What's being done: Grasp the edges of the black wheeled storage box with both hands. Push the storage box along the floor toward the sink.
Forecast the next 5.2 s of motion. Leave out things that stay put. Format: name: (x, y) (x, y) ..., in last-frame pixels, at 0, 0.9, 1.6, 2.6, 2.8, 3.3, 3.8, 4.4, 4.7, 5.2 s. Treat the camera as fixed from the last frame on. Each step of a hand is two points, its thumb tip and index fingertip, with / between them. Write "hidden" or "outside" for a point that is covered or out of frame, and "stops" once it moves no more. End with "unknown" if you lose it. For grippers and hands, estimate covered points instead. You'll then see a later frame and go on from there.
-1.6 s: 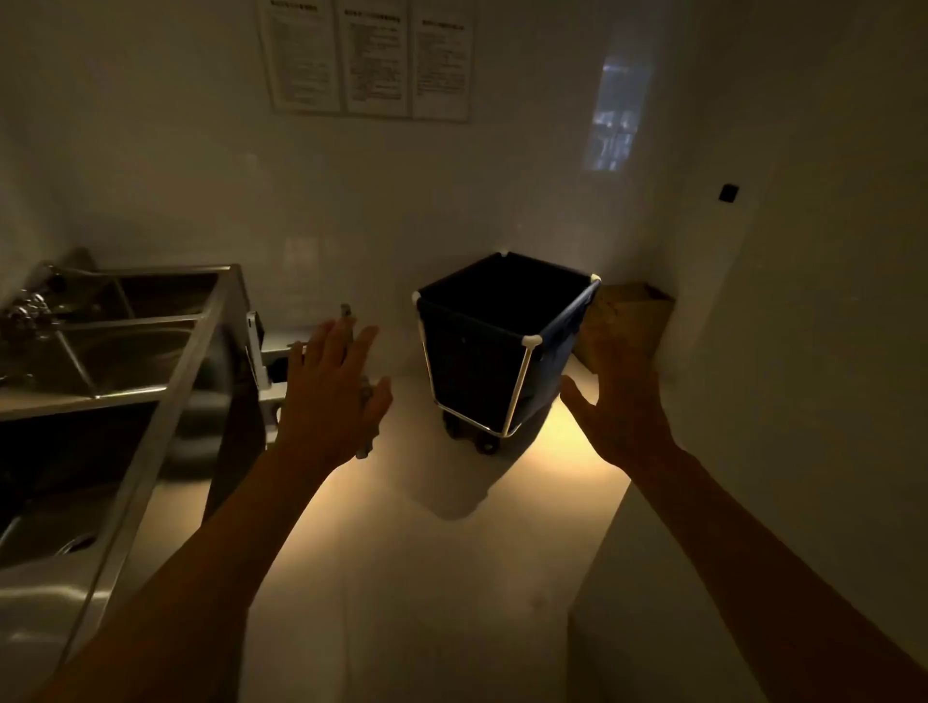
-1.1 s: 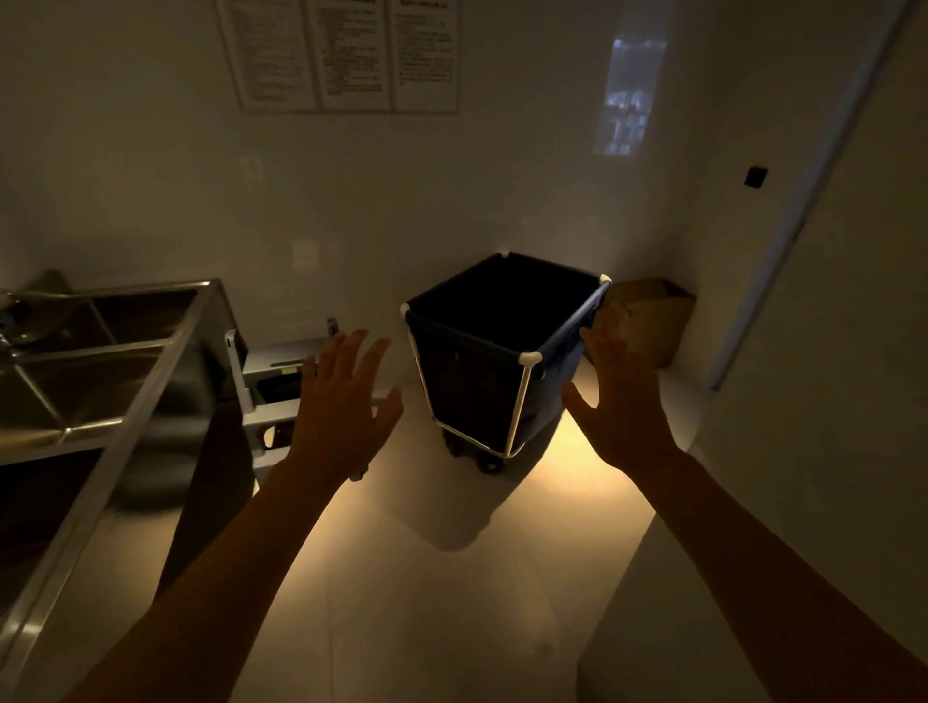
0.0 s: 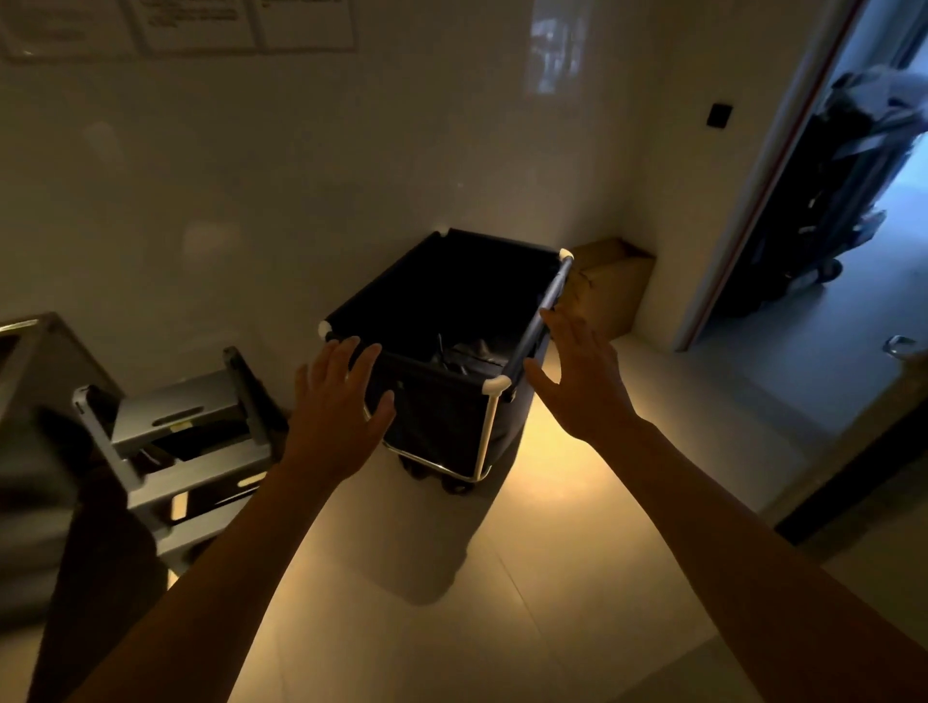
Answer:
black wheeled fabric storage box: (450, 348) (450, 348) (450, 348) (450, 348) (450, 348) (449, 351) (445, 347) (436, 354) (431, 364) (417, 386)
left hand: (390, 393)/(373, 348) (447, 311)/(437, 286) (495, 286)/(483, 269) (452, 348)/(442, 342) (453, 355)/(442, 350) (486, 372)/(475, 371) (495, 379)/(479, 386) (496, 387)/(476, 396) (496, 405)/(474, 415) (477, 447)/(451, 462)
right hand: (525, 360)/(545, 314) (529, 301)/(543, 274) (558, 273)/(564, 252) (503, 304)/(504, 290) (501, 315)/(501, 302) (516, 338)/(511, 332) (516, 340)/(512, 346) (504, 353)/(501, 362) (502, 367)/(498, 376) (487, 411)/(480, 416)

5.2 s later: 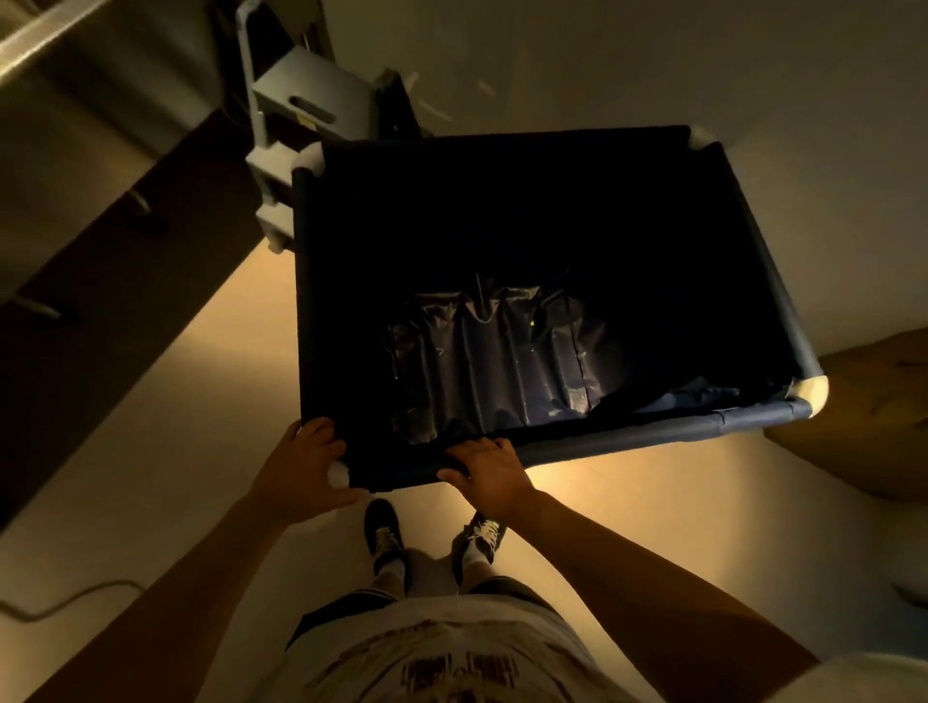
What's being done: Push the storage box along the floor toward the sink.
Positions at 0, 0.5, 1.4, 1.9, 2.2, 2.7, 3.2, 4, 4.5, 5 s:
black wheeled fabric storage box: (529, 302) (469, 303) (385, 318) (376, 320) (368, 323) (331, 328) (345, 341) (368, 350) (372, 355) (400, 337)
left hand: (366, 493)/(348, 459) (342, 496)/(320, 485) (470, 477)/(453, 457) (495, 477)/(474, 459) (493, 471)/(471, 460) (466, 487)/(444, 474) (489, 479)/(462, 462) (593, 463)/(563, 438) (612, 464)/(573, 442) (641, 415)/(610, 413)
right hand: (442, 467)/(445, 452) (435, 480)/(430, 450) (551, 461)/(546, 434) (578, 455)/(569, 434) (576, 456)/(563, 437) (549, 464)/(537, 444) (567, 434)/(546, 409) (622, 378)/(597, 362) (659, 370)/(627, 352) (659, 311)/(623, 295)

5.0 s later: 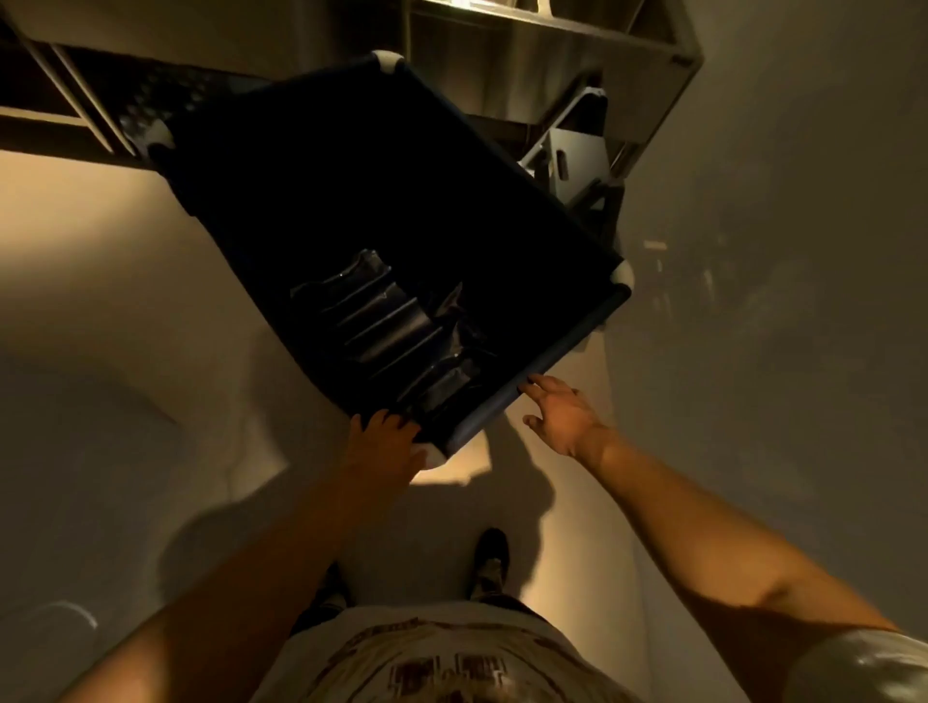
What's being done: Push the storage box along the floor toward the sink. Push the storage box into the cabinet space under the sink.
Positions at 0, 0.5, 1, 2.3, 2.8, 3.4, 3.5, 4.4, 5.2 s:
black wheeled fabric storage box: (394, 246) (433, 257) (432, 246) (359, 196) (350, 179) (309, 161) (298, 156) (186, 115) (109, 71)
left hand: (421, 449)/(414, 432) (454, 458)/(435, 445) (461, 442)/(438, 446) (436, 369)/(410, 375) (433, 339)/(418, 339) (396, 317)/(381, 315) (385, 313)/(371, 309) (300, 268)/(283, 263) (236, 213)/(221, 219)
right hand: (527, 417)/(523, 380) (569, 386)/(557, 352) (553, 364)/(542, 348) (500, 295)/(491, 283) (512, 231)/(498, 224) (470, 203)/(457, 201) (461, 198)/(447, 196) (369, 146)/(356, 146) (293, 112)/(284, 116)

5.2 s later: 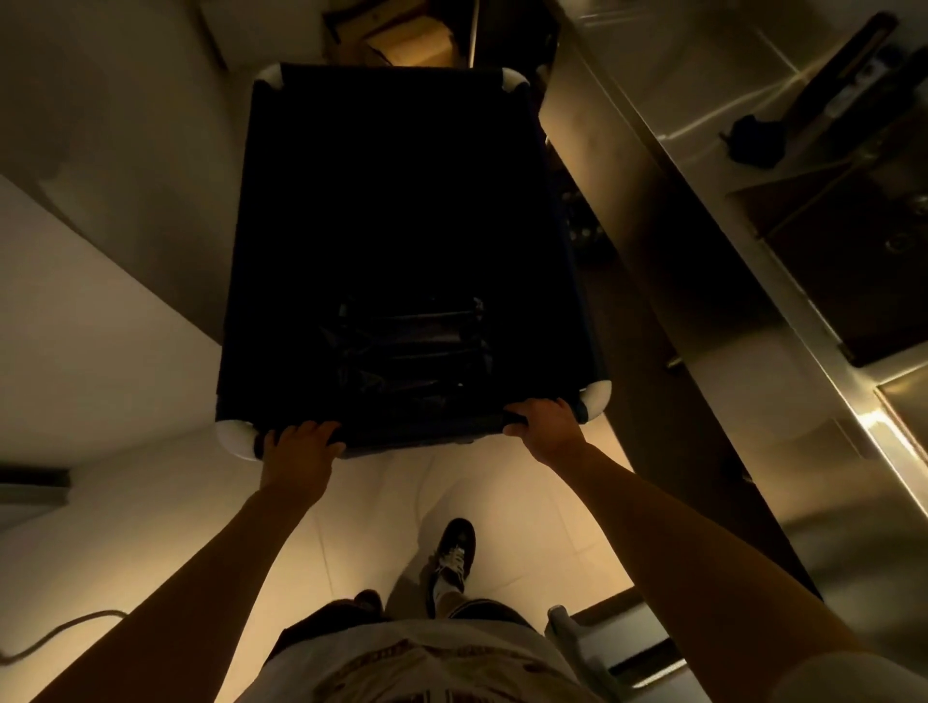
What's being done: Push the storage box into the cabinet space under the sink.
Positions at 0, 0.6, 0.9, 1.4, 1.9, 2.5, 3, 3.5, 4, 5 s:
black wheeled fabric storage box: (406, 261) (401, 220) (390, 195) (370, 139) (360, 93) (368, 41) outside outside outside (366, 2)
left hand: (335, 444)/(333, 426) (334, 400)/(338, 380) (336, 369)/(335, 350) (332, 305)/(333, 292) (328, 244)/(330, 238) (324, 172)/(320, 175) (337, 79)/(321, 130) (319, 109)/(317, 111) (306, 86)/(308, 88) (292, 115)/(295, 117)
right hand: (506, 425)/(505, 410) (501, 367)/(501, 357) (495, 335)/(494, 324) (479, 275)/(480, 264) (463, 221)/(467, 213) (449, 161)/(451, 159) (444, 127)/(445, 129) (437, 101)/(436, 105) (424, 98)/(425, 101) (409, 127)/(413, 129)

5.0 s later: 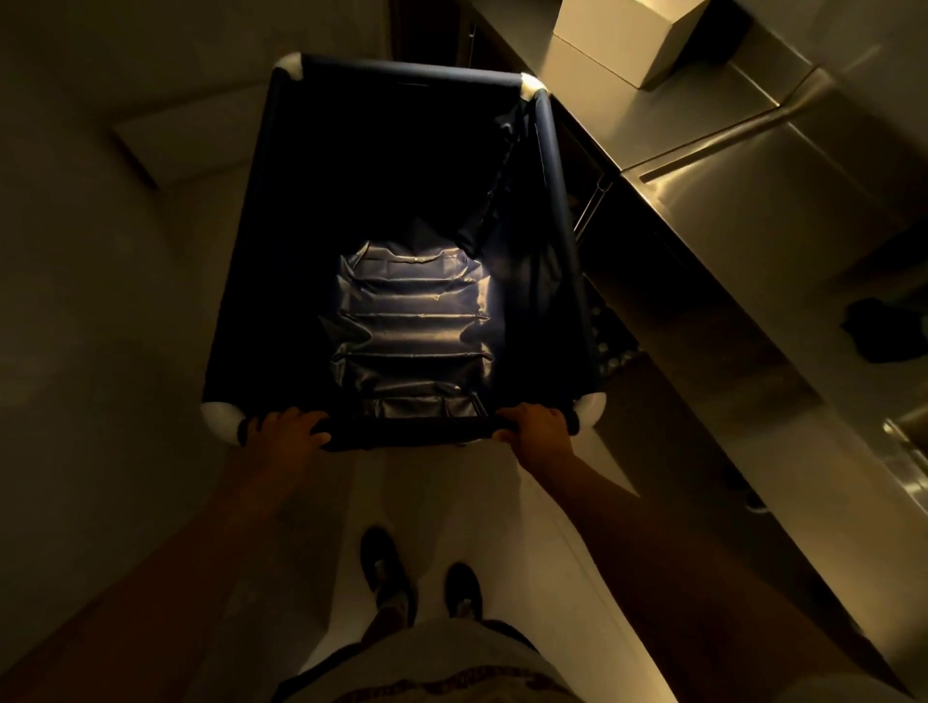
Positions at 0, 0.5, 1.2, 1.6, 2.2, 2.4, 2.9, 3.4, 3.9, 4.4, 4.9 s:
black wheeled fabric storage box: (406, 254) (419, 297) (412, 381) (405, 446) (396, 489) (393, 490) (369, 480) (326, 471) (312, 451) (312, 409) (282, 335)
left hand: (325, 430)/(324, 415) (313, 482)/(312, 461) (292, 577)/(293, 547) (276, 659)/(279, 621) outside/(271, 674) outside/(272, 671) outside/(288, 688) outside outside/(319, 695) (318, 666)/(302, 644) (280, 564)/(265, 549)
right hand: (499, 428)/(496, 415) (494, 481)/(496, 471) (484, 587)/(491, 554) (485, 667)/(488, 626) outside/(494, 672) outside/(492, 675) (508, 687)/(508, 643) (524, 633)/(518, 593) (521, 592)/(508, 562) (498, 544)/(486, 519) (451, 462)/(443, 445)

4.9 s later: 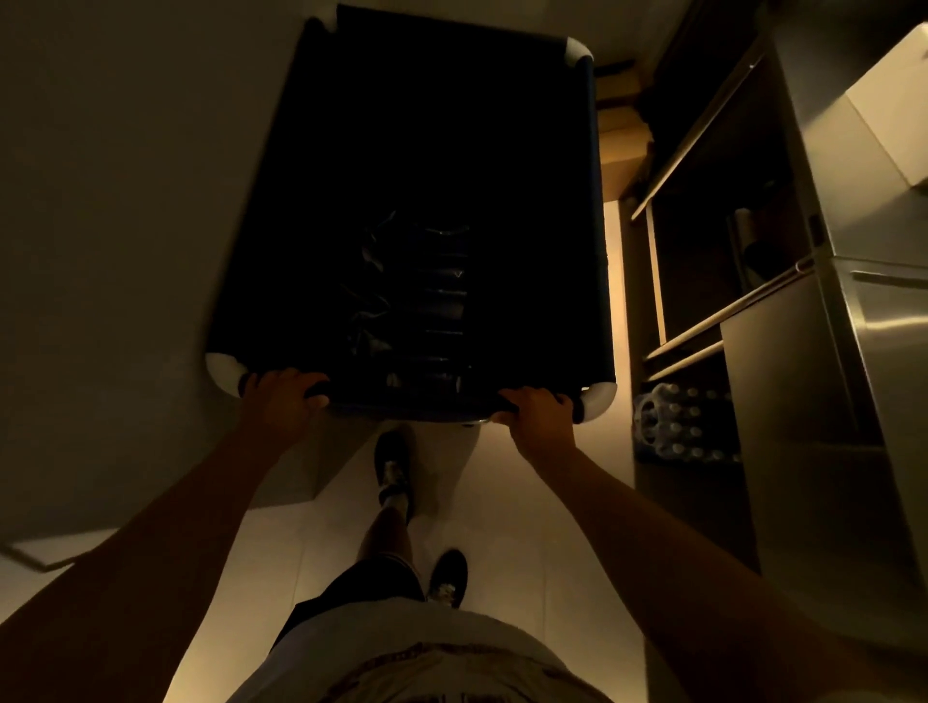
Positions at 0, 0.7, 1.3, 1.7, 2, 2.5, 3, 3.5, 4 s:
black wheeled fabric storage box: (432, 220) (431, 111) (434, 62) (449, 37) (456, 23) (464, 2) outside outside outside
left hand: (326, 394)/(322, 378) (347, 275)/(346, 267) (359, 213)/(357, 207) (364, 182)/(362, 179) (366, 167)/(362, 162) (382, 138)/(370, 137) (393, 108)/(375, 110) (401, 68)/(387, 73) (407, 42)/(392, 50)
right hand: (498, 408)/(499, 392) (502, 289)/(502, 279) (504, 227)/(506, 218) (507, 191)/(508, 186) (507, 172)/(508, 168) (507, 148)/(506, 144) (508, 115)/(507, 113) (511, 79)/(509, 77) (513, 52)/(510, 49)

